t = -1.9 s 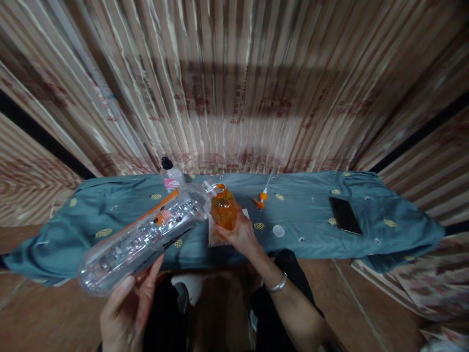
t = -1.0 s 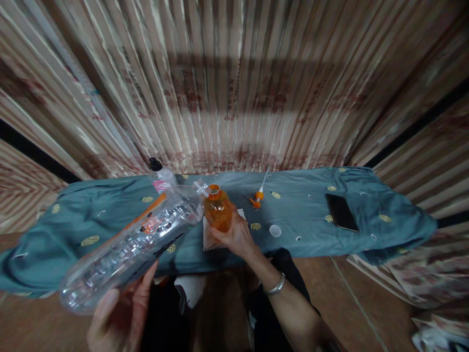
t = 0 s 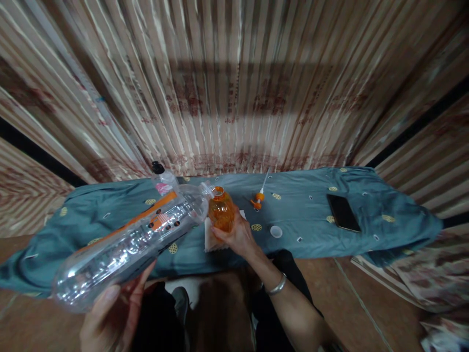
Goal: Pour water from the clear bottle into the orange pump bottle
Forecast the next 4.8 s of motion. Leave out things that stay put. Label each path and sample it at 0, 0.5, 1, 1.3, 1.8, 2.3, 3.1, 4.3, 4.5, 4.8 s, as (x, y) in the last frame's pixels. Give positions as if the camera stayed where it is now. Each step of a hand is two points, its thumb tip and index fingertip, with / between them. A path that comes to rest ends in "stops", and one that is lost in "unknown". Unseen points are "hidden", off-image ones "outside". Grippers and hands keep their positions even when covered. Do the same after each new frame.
large clear plastic bottle: (132, 247) (131, 247) (131, 244) (130, 241) (132, 242) (134, 235) (145, 219) (136, 229) stops
left hand: (128, 267)/(114, 247) (125, 266)/(112, 244) (125, 264)/(111, 242) (122, 262)/(112, 239) (126, 263)/(117, 241) (125, 254)/(117, 239) (133, 236)/(128, 224) (128, 248)/(120, 232) stops

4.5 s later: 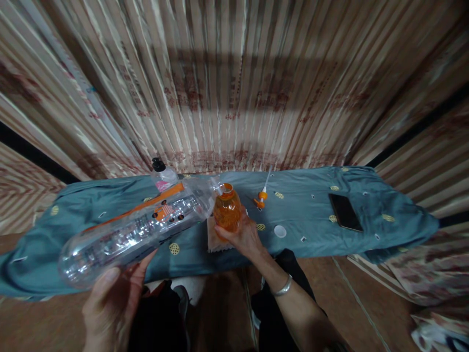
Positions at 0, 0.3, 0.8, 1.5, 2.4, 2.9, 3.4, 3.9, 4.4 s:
left hand: (128, 254)/(121, 238) (127, 256)/(118, 239) (125, 256)/(120, 254) (128, 256)/(120, 250) (125, 258)/(118, 248) (123, 261)/(120, 253) (125, 260)/(119, 248) stops

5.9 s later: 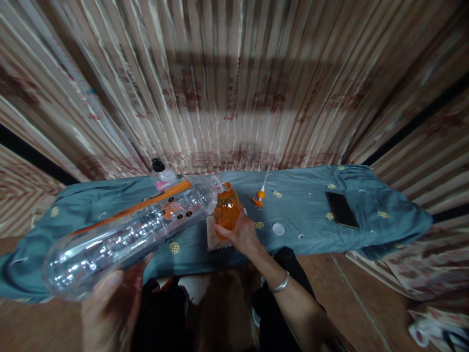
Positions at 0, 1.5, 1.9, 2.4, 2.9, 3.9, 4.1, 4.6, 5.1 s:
large clear plastic bottle: (130, 237) (132, 238) (135, 237) (137, 235) (139, 234) (140, 234) (138, 234) (134, 233) (133, 235)
left hand: (127, 258)/(121, 241) (129, 256)/(123, 244) (124, 259)/(113, 248) (127, 260)/(117, 244) (128, 261)/(121, 245) (125, 258)/(114, 253) (121, 258)/(116, 248) (120, 258)/(117, 248) (124, 257)/(115, 241)

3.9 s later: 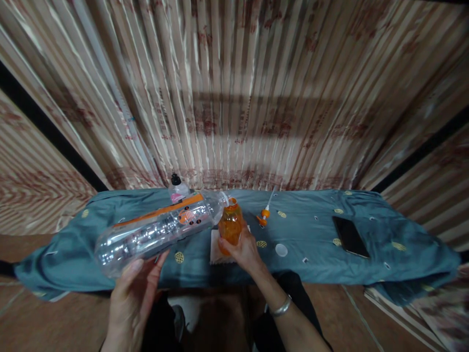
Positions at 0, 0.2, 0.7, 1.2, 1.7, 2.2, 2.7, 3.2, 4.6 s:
left hand: (147, 251)/(137, 248) (145, 250)/(139, 244) (145, 250)/(140, 244) (147, 250)/(140, 238) (146, 250)/(142, 241) (147, 250)/(143, 235) (148, 249)/(144, 239) (147, 248)/(143, 236) (146, 251)/(143, 244)

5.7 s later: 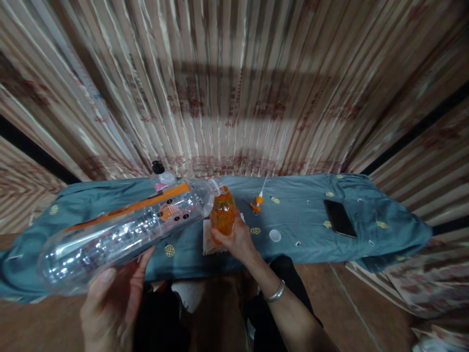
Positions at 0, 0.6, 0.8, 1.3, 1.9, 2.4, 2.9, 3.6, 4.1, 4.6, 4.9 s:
left hand: (120, 256)/(117, 247) (120, 256)/(118, 247) (121, 256)/(118, 242) (122, 254)/(120, 245) (121, 256)/(118, 245) (121, 256)/(119, 242) (122, 255)/(120, 239) (118, 255)/(116, 240) (122, 255)/(120, 236) (115, 258)/(114, 244) (113, 261)/(112, 245)

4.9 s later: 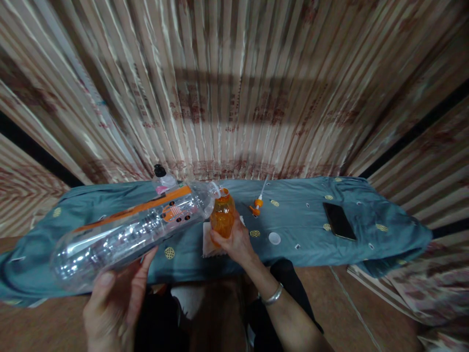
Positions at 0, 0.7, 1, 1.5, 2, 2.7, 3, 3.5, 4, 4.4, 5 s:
left hand: (118, 259)/(116, 245) (121, 256)/(119, 242) (120, 257)/(117, 240) (121, 255)/(120, 235) (121, 256)/(119, 235) (122, 255)/(117, 234) (121, 256)/(114, 236) (121, 254)/(116, 229) (121, 252)/(115, 234) stops

